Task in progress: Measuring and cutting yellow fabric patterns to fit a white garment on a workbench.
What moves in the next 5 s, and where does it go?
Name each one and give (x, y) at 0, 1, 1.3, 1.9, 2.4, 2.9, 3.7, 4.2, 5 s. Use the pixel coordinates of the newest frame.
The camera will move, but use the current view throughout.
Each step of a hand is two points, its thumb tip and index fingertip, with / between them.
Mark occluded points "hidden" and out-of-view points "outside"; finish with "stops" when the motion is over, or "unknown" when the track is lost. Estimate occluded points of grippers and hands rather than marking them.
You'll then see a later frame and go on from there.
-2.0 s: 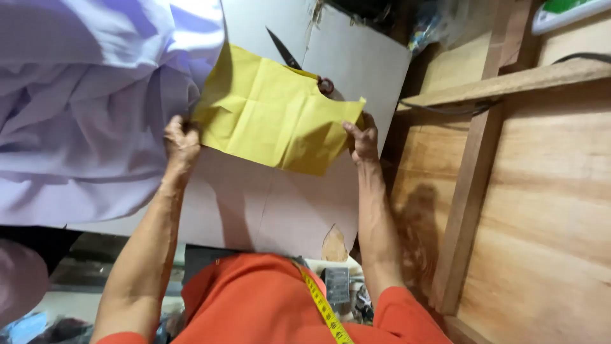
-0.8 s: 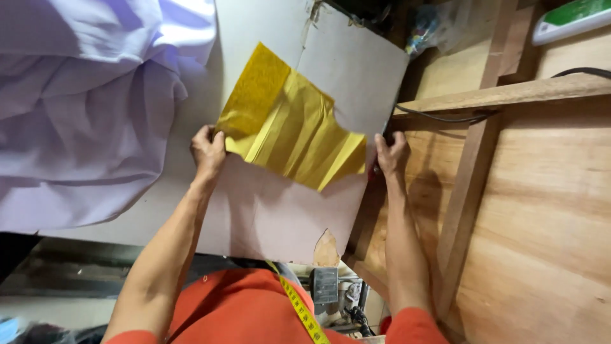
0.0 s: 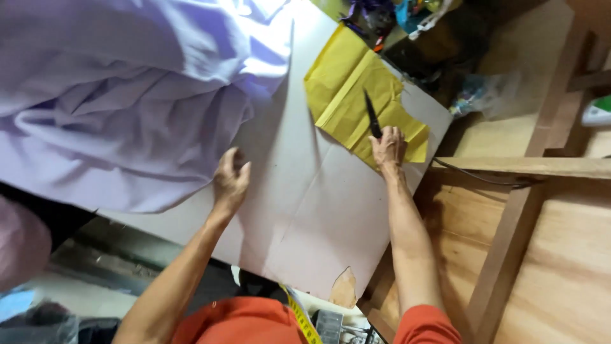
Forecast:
yellow paper pattern with angled corner: (361, 98) (361, 98) (361, 98) (361, 98) (361, 98) (361, 98) (361, 98) (374, 110) (420, 126)
red-handled scissors: (376, 129) (384, 139) (384, 139) (384, 139) (384, 139) (384, 139) (386, 136) (377, 154) (363, 211)
yellow measuring tape: (302, 317) (302, 317) (302, 317) outside (321, 315) (422, 323) (456, 238) (474, 225) (474, 225)
left hand: (248, 165)/(238, 148) (224, 165)/(225, 158) (198, 121)/(201, 113) (243, 176)/(246, 171) (278, 200)/(285, 195) (288, 224)/(282, 224) (353, 164)/(363, 156) (314, 117)/(311, 107) (301, 143)/(297, 115)
right hand: (370, 138)/(383, 132) (303, 265)/(312, 279) (266, 298)/(278, 317) (278, 321)/(240, 334) (304, 252)/(301, 251) (368, 313)/(363, 299) (378, 150)/(384, 142) (369, 166)/(377, 161) (422, 156)/(430, 150)

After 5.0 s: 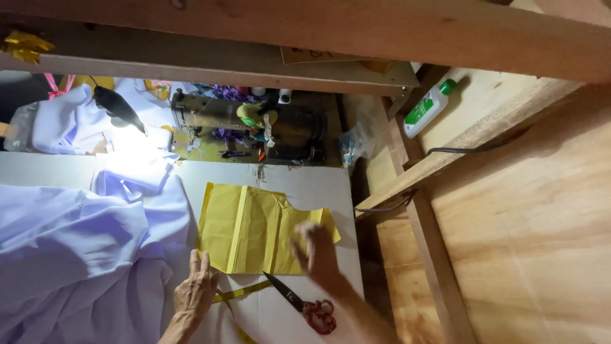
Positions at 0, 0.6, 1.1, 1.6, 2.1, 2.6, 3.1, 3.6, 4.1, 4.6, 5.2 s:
long yellow paper pattern: hidden hidden (233, 121) (267, 268) (267, 268) (252, 262) (191, 286) (162, 278) (250, 319) (268, 330) (284, 327)
red-handled scissors: (300, 305) (300, 305) (300, 305) (300, 305) (301, 304) (305, 287) (309, 272) stops
yellow measuring tape: (234, 304) (234, 304) (234, 304) outside (279, 299) (279, 299) (279, 299) outside outside outside outside
left hand: (219, 273)/(204, 252) (198, 338)/(185, 320) (228, 291)/(232, 282) outside (255, 295)/(256, 312) (219, 286)/(218, 291) (100, 327)/(95, 325) (196, 334)/outside outside (227, 327)/(207, 318) (239, 321)/(243, 319)
right hand: (291, 239)/(296, 230) (276, 44)/(275, 38) (234, 190)/(235, 180) outside (302, 319)/(310, 298) (310, 304)/(309, 286) (306, 286)/(323, 293) outside outside outside outside/(295, 326)

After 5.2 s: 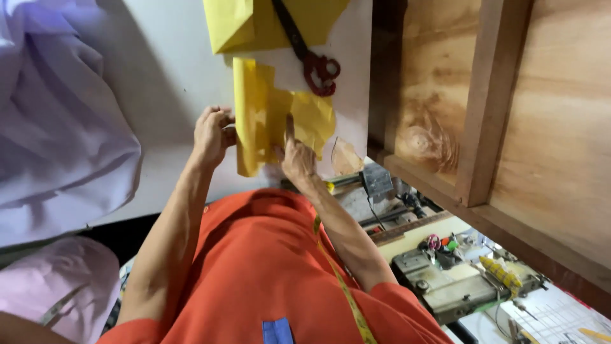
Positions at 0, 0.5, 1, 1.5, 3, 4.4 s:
long yellow paper pattern: (277, 117) (298, 118) (291, 131) (242, 106) (233, 96) (232, 96)
yellow measuring tape: (320, 220) (320, 220) (320, 220) (320, 220) (320, 220) (127, 220)
left hand: (223, 112)/(227, 109) (286, 137)/(268, 123) (274, 140)/(267, 112) (178, 83)/(175, 77) (157, 96)/(153, 83) (143, 194)/(162, 198)
right hand: (276, 148)/(289, 116) (279, 153)/(284, 139) (271, 147)/(282, 135) (257, 141)/(288, 113) (267, 139)/(304, 110) (132, 190)/(153, 190)

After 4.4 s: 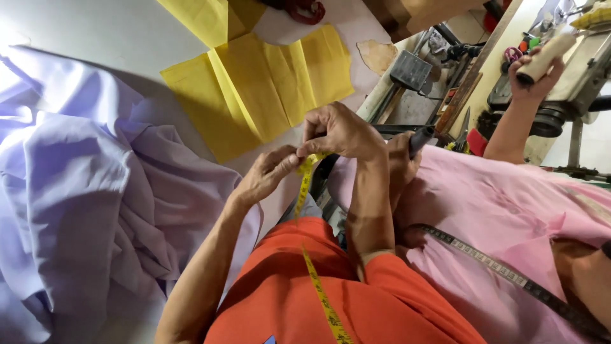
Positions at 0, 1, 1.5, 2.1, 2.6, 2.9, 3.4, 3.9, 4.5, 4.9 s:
yellow measuring tape: (309, 167) (300, 149) (295, 113) (310, 110) (314, 112) (315, 116) (317, 116) (311, 122) stops
left hand: (299, 158)/(307, 158) (241, 174)/(242, 175) (242, 138)/(238, 149) (249, 139)/(246, 143) (259, 136)/(258, 140) (255, 143)/(254, 144) (248, 148)/(247, 149) (243, 153)/(243, 152) (240, 157)/(237, 157) (238, 159)/(233, 160)
right hand: (294, 155)/(303, 148) (359, 125)/(361, 125) (350, 88)/(351, 89) (362, 83)/(365, 78) (372, 79)/(361, 72) (378, 85)/(363, 71) (390, 80)/(367, 70) (382, 88)/(363, 76) (389, 81)/(369, 71) (391, 81)/(368, 71)

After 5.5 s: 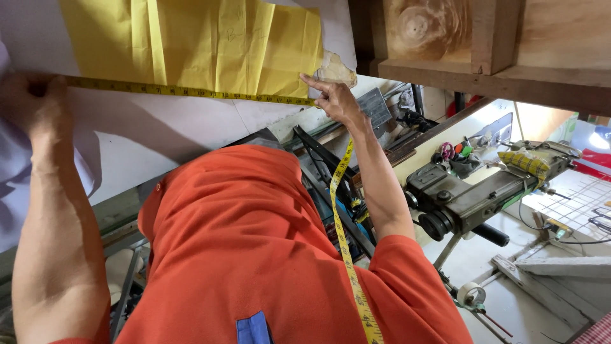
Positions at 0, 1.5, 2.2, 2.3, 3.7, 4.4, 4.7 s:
left hand: (60, 80)/(61, 82) (54, 83)/(54, 81) (47, 84)/(45, 81) (49, 81)/(42, 79) (58, 76)/(60, 56) (74, 84)/(68, 52) (85, 84)/(88, 72)
right hand: (318, 102)/(303, 74) (313, 103)/(302, 73) (308, 101)/(296, 74) (309, 101)/(298, 73) (306, 103)/(297, 72) stops

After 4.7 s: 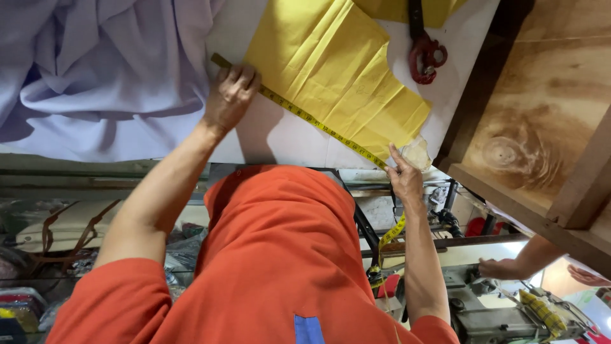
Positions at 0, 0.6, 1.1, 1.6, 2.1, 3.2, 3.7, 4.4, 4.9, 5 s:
long yellow paper pattern: (332, 75) (332, 75) (332, 75) (332, 75) (332, 75) (332, 75) (332, 75) (336, 90) (309, 118) (309, 116)
red-handled scissors: (419, 37) (419, 37) (419, 37) (419, 37) (419, 37) (419, 37) (419, 37) (419, 37) (413, 36) (400, 71)
yellow measuring tape: (305, 116) (305, 117) (308, 117) (310, 115) (309, 115) (331, 121) (343, 141) (312, 236) stops
left hand: (246, 80)/(256, 74) (258, 98)/(256, 79) (251, 90)/(239, 70) (255, 86)/(223, 57) (256, 87)/(215, 56) (257, 93)/(234, 61) (271, 57)/(242, 26) (260, 77)/(256, 74) (247, 104)/(245, 101) (249, 101)/(246, 97)
right hand: (385, 167)/(392, 144) (385, 170)/(389, 143) (385, 170)/(390, 144) (387, 169)/(393, 144) (387, 168)/(393, 144) (391, 168)/(397, 145) (387, 183)/(386, 176) (406, 76)/(423, 61) (403, 52)/(420, 36) (392, 80)/(410, 61)

